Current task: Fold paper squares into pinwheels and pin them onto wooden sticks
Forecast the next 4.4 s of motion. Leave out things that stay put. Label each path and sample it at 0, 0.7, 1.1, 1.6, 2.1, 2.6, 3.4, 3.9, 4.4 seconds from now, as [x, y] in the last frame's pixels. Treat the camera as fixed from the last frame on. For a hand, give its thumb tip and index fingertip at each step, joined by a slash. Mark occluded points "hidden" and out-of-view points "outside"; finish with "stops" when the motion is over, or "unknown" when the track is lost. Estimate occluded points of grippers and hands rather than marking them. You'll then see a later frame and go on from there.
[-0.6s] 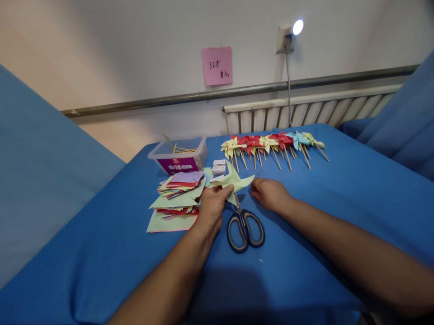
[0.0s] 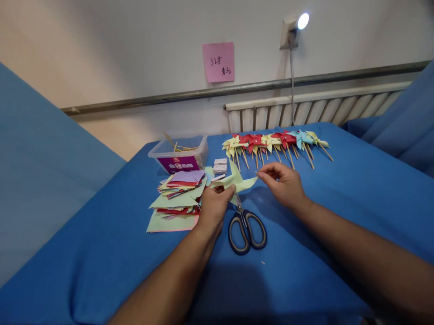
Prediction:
small metal thumbtack: [257, 172] [244, 189] [246, 189] [245, 189] [245, 189] [245, 189] hidden hidden hidden
left hand: [238, 185]/[234, 180] [245, 189]/[240, 188] [245, 188]/[243, 185] [246, 189]/[243, 188] [244, 189]/[241, 192] stops
right hand: [257, 175]/[258, 176] [248, 190]/[248, 193] stops

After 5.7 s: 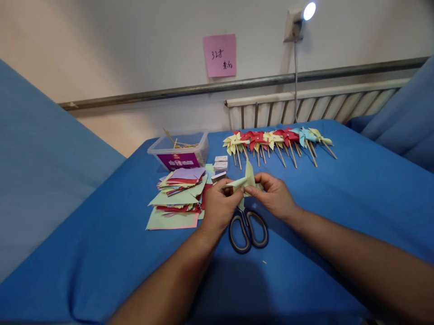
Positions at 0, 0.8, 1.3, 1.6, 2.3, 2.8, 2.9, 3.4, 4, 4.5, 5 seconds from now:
right hand: [245, 188]/[247, 187] [244, 190]/[248, 188] [247, 189]/[254, 177] [249, 189]/[248, 185] [252, 188]/[249, 187] [251, 188]/[249, 188] [251, 188]/[249, 188] [246, 188]/[250, 175] [245, 189]/[250, 189] [245, 189]/[248, 188] [244, 189]/[246, 189]

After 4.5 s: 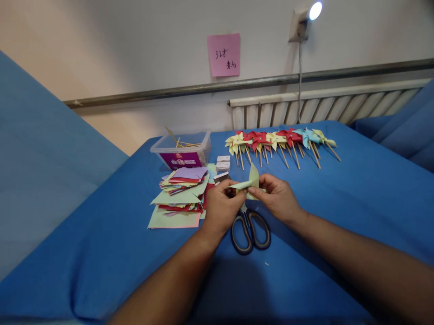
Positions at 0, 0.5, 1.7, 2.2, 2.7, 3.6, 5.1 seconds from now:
light green paper pinwheel: [251, 183] [249, 185] [249, 186] [253, 178] [246, 178] [239, 186] [250, 200]
small metal thumbtack: hidden hidden [244, 189] [252, 179] hidden hidden hidden
left hand: [247, 190]/[244, 190] [244, 193]/[244, 192] [250, 189]/[244, 189] [245, 188]/[236, 180] [256, 197]/[254, 187] [241, 185]/[240, 191] [250, 201]/[253, 197]
right hand: [247, 190]/[251, 189] [247, 190]/[248, 189] [246, 189]/[247, 187] [254, 181]/[256, 185] [253, 187]/[250, 188] [255, 190]/[251, 182] [188, 147]/[187, 145]

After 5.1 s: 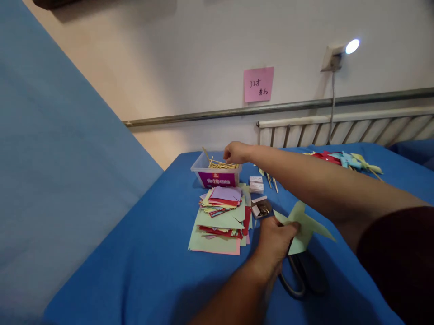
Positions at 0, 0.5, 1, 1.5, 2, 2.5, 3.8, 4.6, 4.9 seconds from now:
light green paper pinwheel: [301, 227] [297, 232] [296, 231] [283, 208] [289, 207] [286, 207] [291, 209] [295, 210] [295, 210]
thin wooden stick: hidden hidden hidden [283, 156] [310, 231] [304, 220] [311, 233] [310, 239] [309, 238]
left hand: [302, 228]/[304, 223] [307, 223]/[307, 222] [305, 224]/[304, 220] [286, 211]/[284, 208] [295, 209]/[289, 209] [291, 207]/[287, 211] [296, 211]/[290, 210] [299, 214]/[294, 218] [299, 213]/[295, 218]

